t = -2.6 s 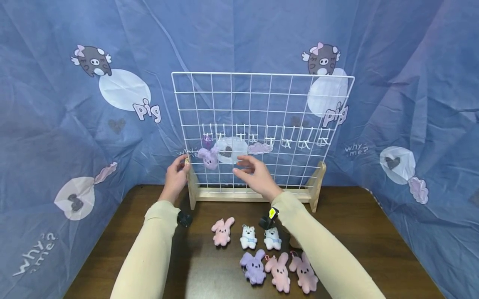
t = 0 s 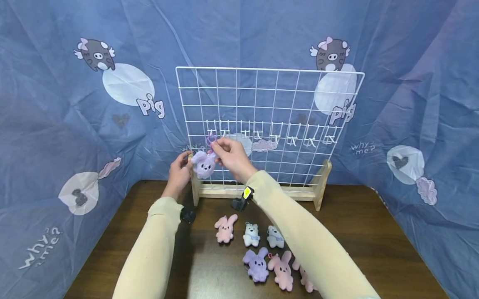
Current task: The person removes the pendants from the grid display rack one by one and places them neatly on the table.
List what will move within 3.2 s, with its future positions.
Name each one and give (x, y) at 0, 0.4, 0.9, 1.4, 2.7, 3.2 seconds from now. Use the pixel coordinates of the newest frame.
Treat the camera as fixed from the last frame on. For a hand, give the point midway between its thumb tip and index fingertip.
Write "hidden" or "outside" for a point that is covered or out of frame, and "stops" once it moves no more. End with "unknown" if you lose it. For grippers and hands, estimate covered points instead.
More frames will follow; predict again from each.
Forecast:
purple plush bunny pendant: (204, 165) (207, 179) (216, 209) (217, 242) (220, 266) (219, 269)
right hand: (210, 146) (213, 160) (221, 192) (220, 224) (225, 245) (223, 248)

